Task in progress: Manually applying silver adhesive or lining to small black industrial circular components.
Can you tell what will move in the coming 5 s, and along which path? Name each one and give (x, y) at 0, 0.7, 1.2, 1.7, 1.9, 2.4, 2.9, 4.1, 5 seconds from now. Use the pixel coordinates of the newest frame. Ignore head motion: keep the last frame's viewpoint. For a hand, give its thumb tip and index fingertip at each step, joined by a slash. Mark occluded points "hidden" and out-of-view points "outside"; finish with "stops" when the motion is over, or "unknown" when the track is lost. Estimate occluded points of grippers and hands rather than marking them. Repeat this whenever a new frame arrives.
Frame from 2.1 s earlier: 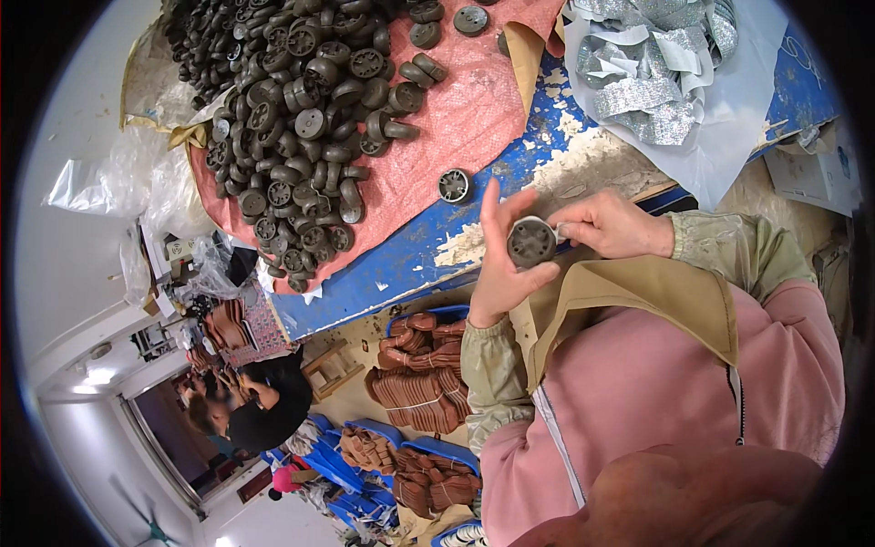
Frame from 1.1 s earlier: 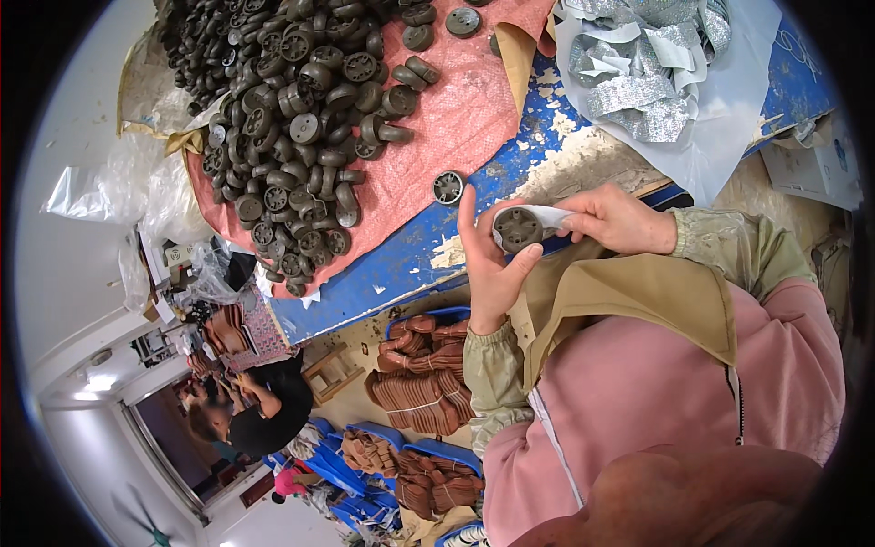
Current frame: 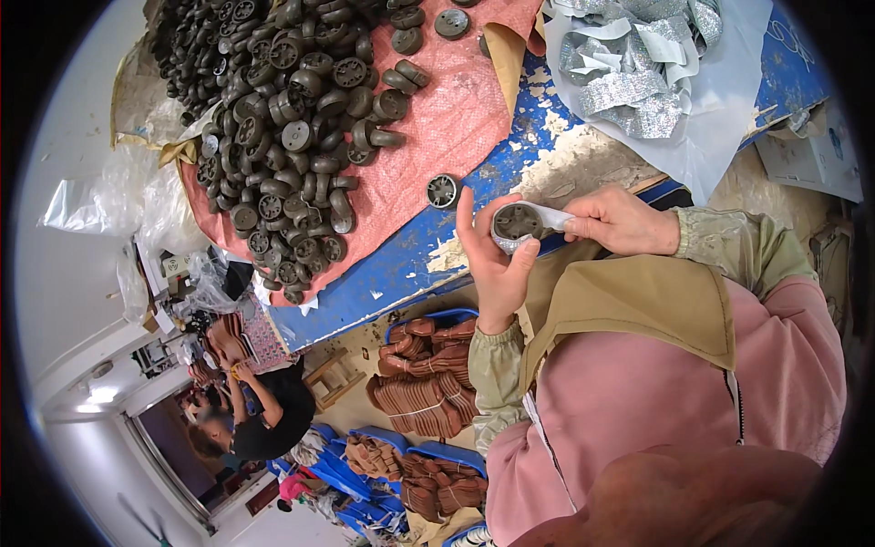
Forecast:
black plastic wheel: (517, 224) (532, 214) (530, 209) (541, 222) (546, 234) (562, 254) (561, 250) (544, 228) (564, 244)
silver foil strip: (550, 216) (550, 216) (545, 219) (556, 238) (566, 230) (566, 231) (580, 249) (530, 216) (578, 229)
left hand: (539, 239)/(468, 188) (551, 232)/(508, 189) (551, 215)/(500, 192) (547, 249)/(485, 184) (506, 230)/(538, 189) (527, 227)/(570, 219) (531, 213)/(568, 207) (497, 213)/(530, 195) (519, 206)/(583, 217)
right hand: (568, 228)/(570, 232) (565, 224)/(577, 225) (565, 219)/(568, 219) (566, 250)/(528, 197) (572, 263)/(534, 214) (558, 212)/(527, 215) (560, 226)/(530, 233) (552, 243)/(519, 203) (594, 258)/(536, 216)

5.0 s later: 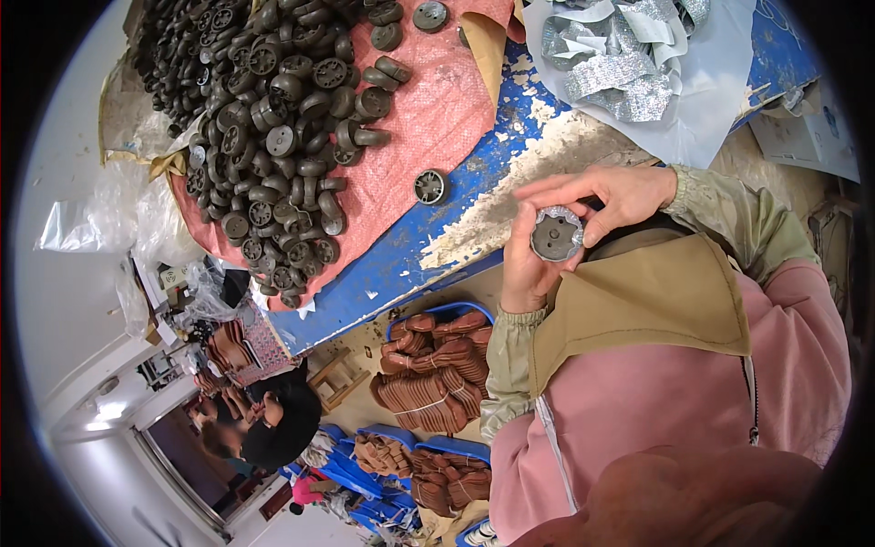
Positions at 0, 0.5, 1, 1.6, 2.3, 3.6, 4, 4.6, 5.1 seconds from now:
black plastic wheel: (555, 235) (565, 243) (556, 234) (539, 227) (528, 222) (549, 225) (536, 215) (524, 145) outside
silver foil strip: (569, 219) (580, 231) (571, 231) (553, 235) (531, 205) (561, 238) (545, 229) (521, 154) outside
left hand: (507, 199)/(574, 206) (533, 208)/(573, 213) (529, 199)/(561, 185) (497, 200)/(536, 195) (485, 203)/(524, 189) (505, 204)/(537, 189) (500, 197)/(526, 185) (489, 184)/(485, 175) (498, 184)/(490, 174)
right hand: (587, 247)/(525, 207) (556, 214)/(520, 218) (549, 207)/(521, 213) (541, 208)/(509, 204) (542, 227)/(506, 201) (536, 204)/(506, 198) (547, 218)/(513, 184) (541, 166)/(508, 129) outside

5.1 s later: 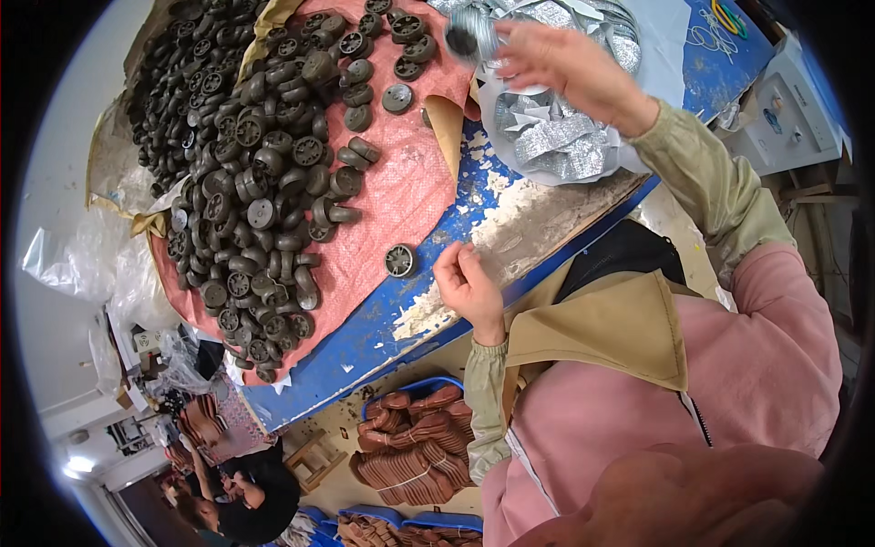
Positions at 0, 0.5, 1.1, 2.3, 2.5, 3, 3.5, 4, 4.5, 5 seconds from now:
black plastic wheel: (401, 260) (401, 260) (401, 260) (399, 262) (410, 258) (464, 262) (472, 261) (476, 261) (489, 288) (473, 290)
silver foil strip: hidden (556, 137) (542, 182) (547, 223) (538, 240) (511, 265) (514, 269) (518, 270) (531, 266) (496, 264)
left hand: (463, 253)/(455, 244) (510, 225)/(506, 215) (535, 200)/(551, 183) (417, 260)/(382, 259) (436, 260)/(393, 247) (496, 270)/(434, 236) (498, 277)/(454, 235) (491, 269)/(458, 236) (505, 311)/(475, 250) (491, 308)/(467, 265)
right hand: (516, 64)/(492, 48) (560, 140)/(551, 128) (573, 226)/(566, 215) (533, 213)/(529, 212) (524, 227)/(519, 224) (498, 250)/(505, 248) (496, 255)/(506, 254) (493, 256)/(505, 256) (493, 256)/(496, 259) (510, 265)/(502, 266)

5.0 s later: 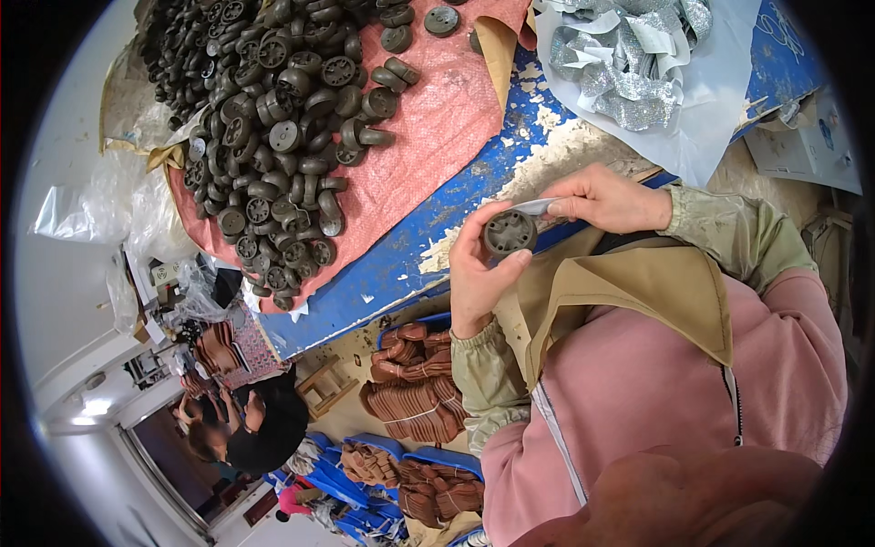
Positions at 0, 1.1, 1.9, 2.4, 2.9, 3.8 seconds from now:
black plastic wheel: (510, 232) (518, 223) (526, 220) (538, 211) (535, 204) (539, 184)
silver foil strip: (537, 206) (549, 211) (555, 206) (557, 204) (561, 205) (551, 196)
left hand: (528, 254)/(506, 204) (536, 238)/(473, 181) (548, 241)/(485, 175) (560, 235)/(497, 165) (557, 225)/(491, 172) (555, 199)/(500, 166)
right hand: (552, 210)/(542, 210) (569, 218)/(556, 214) (576, 214)/(571, 217) (569, 211)/(563, 212) (577, 218)/(580, 215) (570, 206)/(566, 202)

